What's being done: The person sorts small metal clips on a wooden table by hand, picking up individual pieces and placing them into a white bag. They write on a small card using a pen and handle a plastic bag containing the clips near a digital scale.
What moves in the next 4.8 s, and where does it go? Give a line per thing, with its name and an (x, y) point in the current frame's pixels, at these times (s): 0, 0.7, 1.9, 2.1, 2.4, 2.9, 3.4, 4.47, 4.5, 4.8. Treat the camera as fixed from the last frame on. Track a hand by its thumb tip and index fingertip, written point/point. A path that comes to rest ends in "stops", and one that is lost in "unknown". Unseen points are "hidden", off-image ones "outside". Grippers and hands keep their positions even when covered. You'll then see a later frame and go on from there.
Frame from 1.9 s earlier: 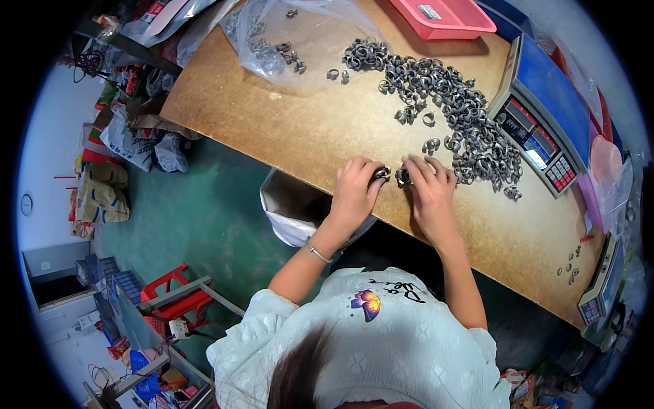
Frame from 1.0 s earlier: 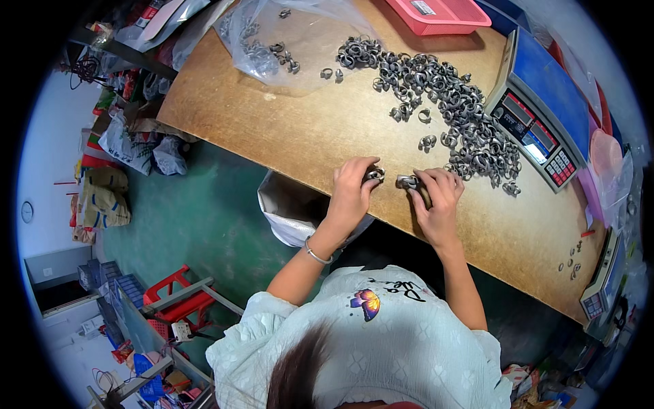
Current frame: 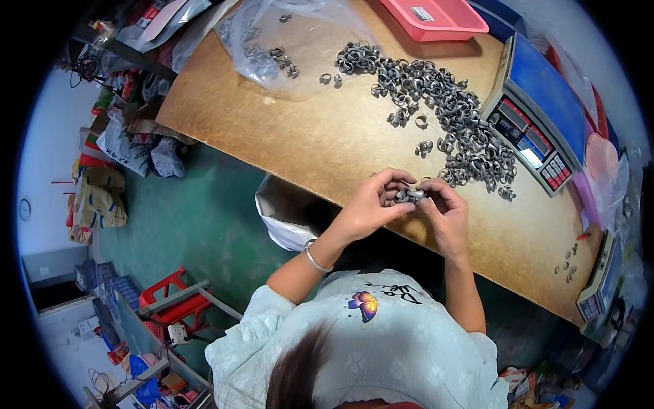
small bunch of metal clips: (373, 180) (372, 182) (372, 182) (372, 182) (372, 182) (372, 182) (372, 182) (361, 192) (355, 192) (351, 190)
tangled bunch of metal clips: (411, 195) (420, 201) (419, 208) (421, 206) (420, 206) (425, 199) (412, 206) (403, 193) (401, 190) (394, 192)
left hand: (410, 205)/(412, 183) (410, 206)/(417, 190) (421, 223)/(419, 199) (419, 219)/(421, 196) (415, 220)/(419, 198) (411, 211)/(416, 200) (398, 217)/(399, 197) (365, 199)/(360, 182) (362, 200)/(356, 182) (381, 211)/(368, 172)
right hand: (416, 200)/(418, 192) (435, 200)/(424, 208) (434, 208)/(432, 194) (436, 206)/(435, 193) (438, 207)/(433, 198) (438, 197)/(432, 185) (421, 202)/(415, 190) (402, 203)/(408, 183) stops

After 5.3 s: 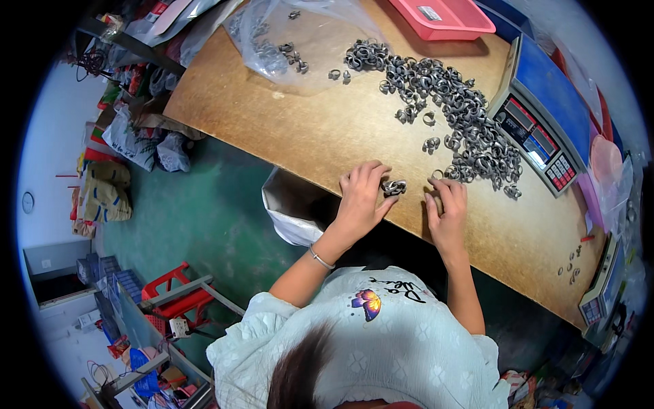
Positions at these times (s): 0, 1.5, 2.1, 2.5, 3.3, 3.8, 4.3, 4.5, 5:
tangled bunch of metal clips: (393, 188) (390, 186) (367, 204) hidden hidden hidden hidden hidden hidden
single metal ring clip: (437, 176) (418, 187) hidden hidden hidden hidden hidden hidden hidden
small cluster of metal clips: (431, 145) (431, 145) (431, 145) (429, 147) (450, 175) (412, 192) (405, 186) (405, 179) (317, 206)
left hand: (395, 198)/(391, 173) (386, 204)/(378, 166) (370, 207)/(371, 190) (343, 207)/(342, 195) (345, 205)/(348, 192) (377, 204)/(378, 180) (402, 192)/(403, 182) (401, 193)/(410, 180) (318, 212)/(316, 203)
right hand: (429, 197)/(433, 181) (413, 198)/(418, 175) (434, 197)/(436, 182) (432, 159)/(434, 145) (447, 194)/(458, 172) (442, 205)/(443, 193) (415, 209)/(424, 190) (416, 201)/(421, 193) (438, 185)/(444, 173)

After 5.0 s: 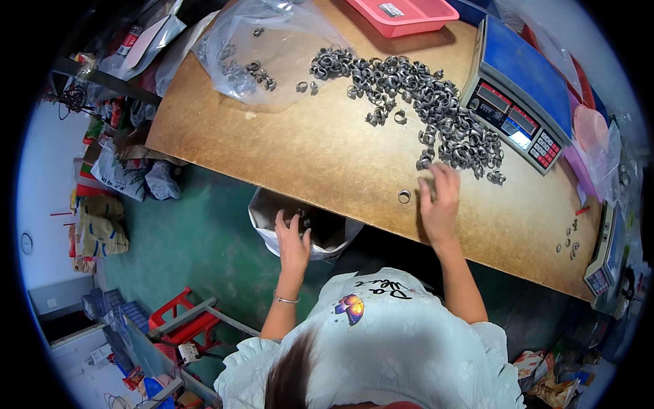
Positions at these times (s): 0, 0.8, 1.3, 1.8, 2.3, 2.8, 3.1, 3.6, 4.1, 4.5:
bunch of gray metal clips: (425, 160) (426, 192) (377, 201) (328, 210) hidden hidden hidden hidden hidden hidden
single metal ring clip: (405, 196) (405, 196) (405, 196) (405, 196) (543, 235) (577, 248) hidden hidden hidden hidden
open metal ring clip: hidden hidden hidden (419, 194) (398, 177) (374, 195) stops
small bunch of metal clips: hidden hidden hidden hidden hidden hidden hidden (396, 163) (379, 157) (352, 164)
single metal ring clip: hidden hidden hidden hidden hidden hidden hidden hidden (409, 193) (390, 188)
left hand: (306, 224)/(302, 216) (410, 197)/(410, 173) (421, 202)/(431, 187) (336, 222)/(339, 214) (321, 224)/(318, 212) (323, 213)/(327, 202) (378, 177)/(386, 153) (395, 167)/(395, 158) (374, 152)/(372, 150) (342, 169)/(341, 156)
right hand: (419, 182)/(423, 170) (433, 198)/(435, 182) (437, 197)/(443, 189) (419, 193)/(421, 186) (391, 184)/(391, 176) (570, 242)/(572, 242) (566, 228)/(571, 224) (419, 193)/(422, 173) (422, 199)/(427, 181) (392, 197)/(393, 178)

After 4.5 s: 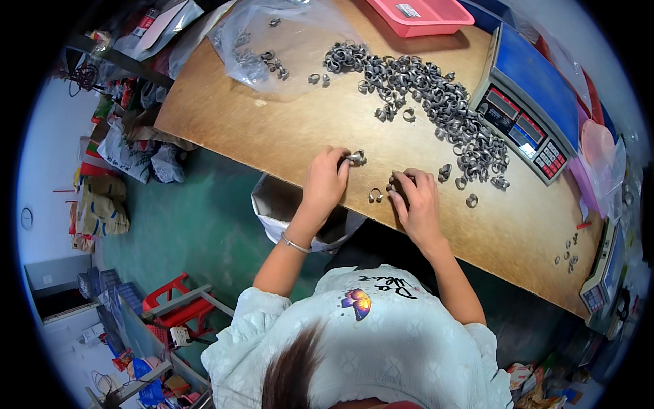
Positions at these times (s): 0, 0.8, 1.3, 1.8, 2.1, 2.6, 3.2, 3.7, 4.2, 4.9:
small bunch of metal clips: (357, 158) (328, 190) hidden hidden hidden hidden hidden hidden hidden hidden
pair of metal clips: (445, 173) (445, 173) (445, 172) (431, 182) (428, 182) (408, 184) (301, 216) hidden hidden hidden
tangled bunch of metal clips: (500, 183) (500, 183) (500, 183) (500, 183) (500, 183) (500, 183) (500, 183) (499, 180) (464, 204) (448, 199)
left hand: (346, 163)/(346, 150) (330, 196)/(329, 180) (370, 204)/(367, 179) (323, 207)/(323, 195) (323, 212)/(319, 201) (405, 194)/(410, 172) (310, 218)/(305, 205) (462, 223)/(473, 201) (407, 206)/(417, 191) (431, 203)/(437, 192)
right hand: (394, 194)/(396, 174) (389, 196)/(397, 172) (435, 191)/(450, 169) (439, 199)/(447, 180) (428, 197)/(435, 179) (441, 184)/(446, 171) (455, 206)/(465, 190) (497, 193)/(505, 177) (463, 200)/(460, 192) (453, 197)/(447, 192)

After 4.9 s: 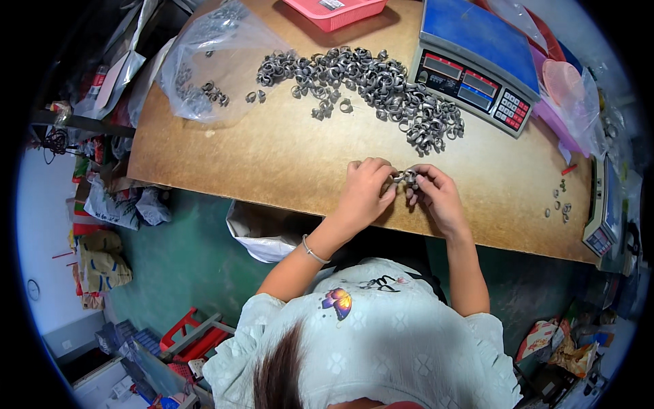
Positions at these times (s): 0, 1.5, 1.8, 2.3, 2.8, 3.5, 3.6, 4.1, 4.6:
small cluster of metal clips: (321, 110) (321, 110) (321, 110) (321, 110) (321, 110) (321, 110) (321, 110) (325, 115) (368, 146)
tangled bunch of metal clips: (406, 179) (393, 178) (389, 177) (371, 178) (302, 217) hidden hidden hidden hidden
single metal ring clip: (345, 105) (345, 105) (345, 105) (345, 105) (345, 105) (345, 119) (341, 153) hidden hidden
single metal ring clip: hidden (337, 162) (337, 162) (337, 162) (337, 162) (335, 147) (341, 164) hidden hidden
left hand: (391, 187)/(394, 174) (380, 190)/(383, 163) (379, 185)/(376, 176) (357, 180)/(356, 172) (291, 208)/(299, 201) (349, 170)/(345, 141) (348, 171)/(340, 141) (292, 222)/(287, 208) (310, 190)/(304, 170)
right hand: (414, 176)/(406, 172) (406, 183)/(405, 171) (405, 178)/(405, 170) (384, 184)/(384, 176) (354, 189)/(351, 175) (353, 129)/(349, 116) (351, 157)/(348, 142) (335, 126)/(329, 110) (374, 140)/(370, 140)

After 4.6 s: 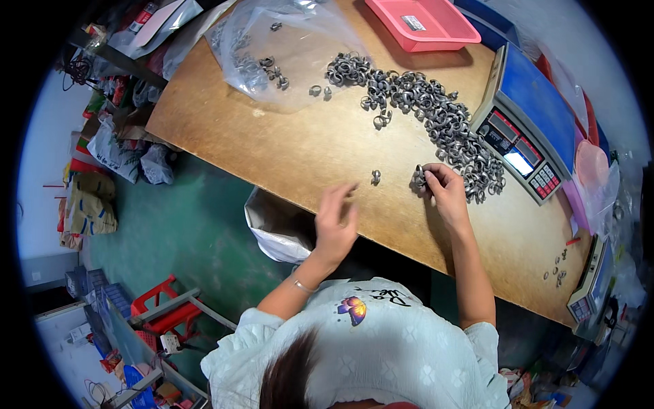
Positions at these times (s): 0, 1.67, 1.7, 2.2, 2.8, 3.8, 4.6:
small cluster of metal clips: (419, 179) (357, 192) (353, 190) hidden hidden hidden hidden
small metal clip: (375, 177) (375, 177) (375, 177) (375, 177) (399, 190) hidden hidden
clump of metal clips: hidden hidden hidden hidden (456, 190) (402, 184) (383, 149)
left hand: (353, 205)/(354, 185) (357, 196)/(363, 182) (356, 197)/(362, 182) (305, 231)/(302, 219) (394, 208)/(405, 198) (396, 198)/(402, 171) (420, 221)/(443, 193)
right hand: (423, 174)/(418, 172) (406, 196)/(409, 181) (406, 196)/(409, 181) (421, 206)/(426, 189) (446, 200)/(461, 178) (405, 198)/(409, 175) (430, 210)/(433, 198)

